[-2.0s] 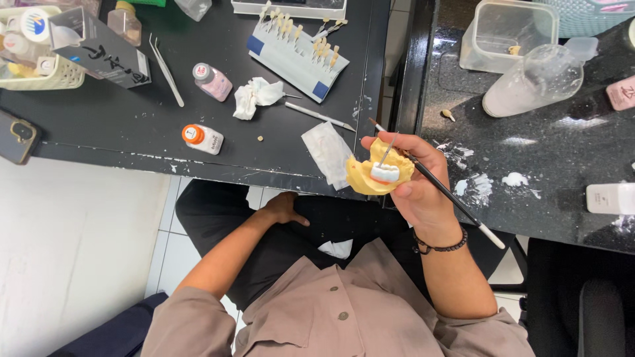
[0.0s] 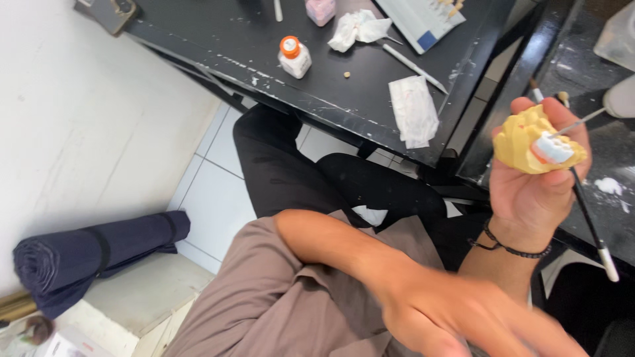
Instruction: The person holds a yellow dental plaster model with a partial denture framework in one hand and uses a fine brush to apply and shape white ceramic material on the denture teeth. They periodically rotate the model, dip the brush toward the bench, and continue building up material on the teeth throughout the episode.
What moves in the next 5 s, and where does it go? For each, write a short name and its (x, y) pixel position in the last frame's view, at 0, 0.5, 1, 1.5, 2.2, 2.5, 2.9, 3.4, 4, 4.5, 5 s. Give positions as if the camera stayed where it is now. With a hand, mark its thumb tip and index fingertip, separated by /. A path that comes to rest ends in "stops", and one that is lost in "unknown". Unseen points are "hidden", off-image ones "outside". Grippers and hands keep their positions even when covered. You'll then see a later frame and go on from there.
yellow dental plaster model: (536, 146) (413, 161) (394, 146) (390, 161) (376, 173) (393, 196) (400, 211) (400, 220) (404, 222) (293, 158) (234, 151)
fine black brush with white end: (574, 178) (458, 211) (455, 215) (527, 244) outside (497, 279) (475, 284) (490, 304) (482, 311) (433, 214) (411, 136)
right hand: (562, 181)/(548, 113) (414, 182)/(436, 139) (415, 184)/(431, 154) (534, 212)/(495, 180) outside (461, 249)/(479, 243) (441, 246)/(455, 245) (440, 258)/(456, 260) (434, 264)/(454, 267) (418, 187)/(423, 181) (401, 122)/(407, 117)

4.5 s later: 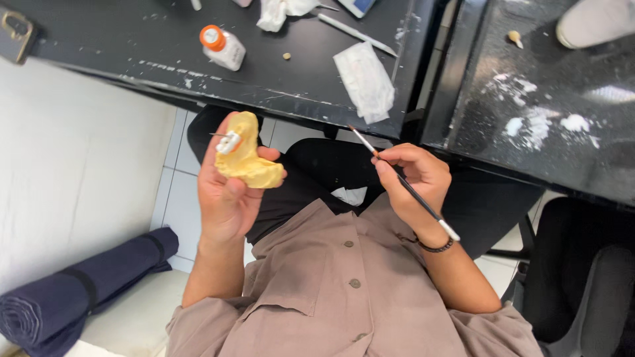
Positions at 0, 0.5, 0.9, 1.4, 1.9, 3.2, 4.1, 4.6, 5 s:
yellow dental plaster model: (243, 157) (180, 162) (198, 158) (300, 188) (328, 195) (335, 196) stops
fine black brush with white end: (405, 183) (369, 105) (376, 119) (403, 224) (414, 255) (417, 266) (418, 267) (414, 268) (415, 272)
left hand: (234, 181)/(239, 118) (167, 186)/(174, 129) (186, 181)/(196, 124) (275, 210)/(312, 149) (321, 231)/(332, 154) (334, 234)/(333, 153) stops
right hand: (385, 158)/(388, 151) (356, 91)/(361, 85) (364, 109)/(360, 101) (366, 203)/(372, 193) (362, 219)/(374, 217) (359, 230)/(377, 227) (361, 230)/(379, 228) (360, 233)/(376, 231) (360, 235)/(375, 233)

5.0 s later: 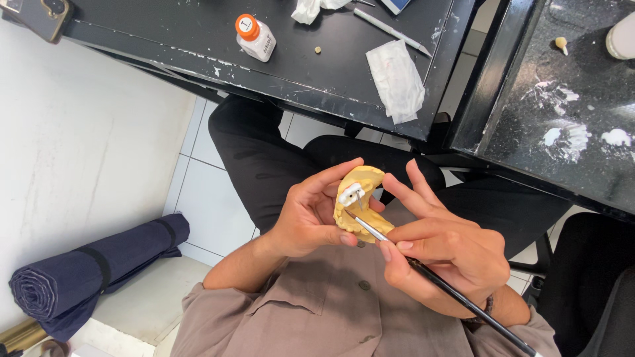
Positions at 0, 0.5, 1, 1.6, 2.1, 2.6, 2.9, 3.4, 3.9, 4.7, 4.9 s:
yellow dental plaster model: (358, 202) (359, 203) (358, 205) (367, 195) (374, 221) (369, 202) (356, 185) (357, 218) (371, 225) stops
fine black brush with white end: (444, 287) (444, 287) (444, 285) (454, 236) (460, 219) (460, 202) (503, 232) (503, 268) (501, 293) (503, 278) (502, 279)
left hand: (355, 241)/(359, 159) (354, 242)/(360, 161) (351, 241)/(362, 163) (371, 227)/(351, 162) (334, 215)/(370, 183) (346, 220)/(373, 161) (333, 200)/(356, 151) (353, 255)/(353, 188) (358, 249)/(389, 238) stops
right hand: (386, 242)/(403, 242) (386, 244)/(403, 244) (393, 243)/(410, 243) (397, 200)/(408, 180) (400, 199)/(396, 190) (420, 167)/(400, 157) (473, 200)/(452, 187) (434, 236)/(442, 231) (416, 236)/(432, 248) (402, 227)/(418, 239) (401, 228)/(416, 238)

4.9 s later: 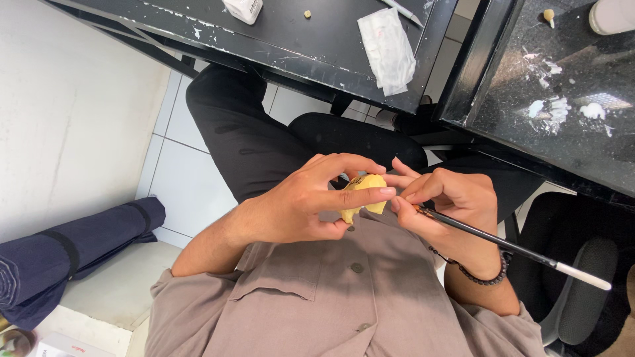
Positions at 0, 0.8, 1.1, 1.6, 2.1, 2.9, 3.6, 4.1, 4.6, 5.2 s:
yellow dental plaster model: (364, 193) (366, 194) (366, 194) (366, 194) (365, 194) (362, 195) (291, 120) (226, 54) (188, 64) (248, 85)
fine black brush with white end: (491, 239) (494, 245) (489, 244) (491, 245) (488, 247) (501, 249) (598, 127) outside (393, 72) (417, 108)
left hand: (347, 220)/(389, 198) (348, 220)/(393, 199) (348, 219)/(392, 200) (347, 222)/(393, 201) (348, 220)/(390, 200) (348, 223)/(381, 185) (299, 165)/(268, 78) (255, 107)/(176, 16) (224, 111)/(135, 33) (270, 139)/(210, 46)
right hand: (395, 196)/(409, 205) (396, 197)/(410, 206) (395, 196)/(408, 205) (395, 198)/(409, 207) (394, 198)/(407, 206) (408, 201)/(422, 213) unknown

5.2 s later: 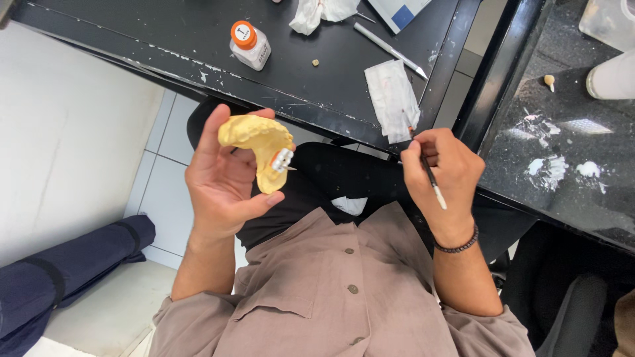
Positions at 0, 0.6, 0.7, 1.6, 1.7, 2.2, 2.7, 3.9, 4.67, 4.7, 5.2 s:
yellow dental plaster model: (262, 145) (276, 175) (281, 176) (396, 231) (401, 233) (403, 225) (401, 218) (390, 212) stops
fine black brush with white end: (424, 161) (398, 133) (401, 132) (534, 305) (526, 302) (528, 274) (515, 283) (494, 280) stops
left hand: (281, 195)/(226, 110) (294, 230)/(243, 134) (296, 230)/(247, 135) (364, 242)/(425, 241) (366, 245)/(436, 248) (373, 244)/(439, 236) (380, 240)/(439, 232) (372, 235)/(426, 223) stops
right hand: (413, 140)/(416, 137) (387, 117)/(394, 116) (390, 115)/(396, 115) (454, 258)/(472, 267) (446, 253)/(464, 265) (453, 230)/(453, 230) (433, 220)/(448, 234) (410, 217)/(422, 227) stops

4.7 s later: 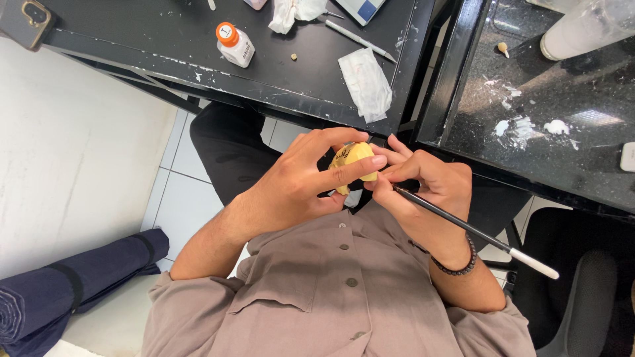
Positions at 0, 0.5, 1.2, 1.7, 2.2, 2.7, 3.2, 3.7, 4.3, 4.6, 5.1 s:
yellow dental plaster model: (354, 165) (352, 166) (352, 165) (351, 165) (350, 166) (304, 156) (299, 122) (288, 101) (283, 97) (286, 104) (318, 150)
fine black brush with white end: (456, 220) (455, 223) (457, 222) (461, 224) (461, 224) outside outside (377, 118) (368, 110) (398, 138) (446, 227)
left hand: (344, 193)/(380, 167) (344, 196)/(379, 167) (343, 194)/(378, 166) (342, 194)/(376, 166) (340, 195)/(374, 163) (312, 189)/(304, 126) (310, 160)/(284, 85) (301, 139)/(270, 65) (297, 138)/(264, 66) (300, 147)/(266, 71) (291, 152)/(324, 117)
right hand: (376, 172)/(385, 179) (374, 174)/(384, 180) (375, 174)/(382, 180) (374, 174)/(383, 181) (372, 177)/(380, 182) outside outside (367, 102)/(371, 93) (360, 103)/(360, 92) (380, 114)/(382, 112) (430, 203)/(439, 193)

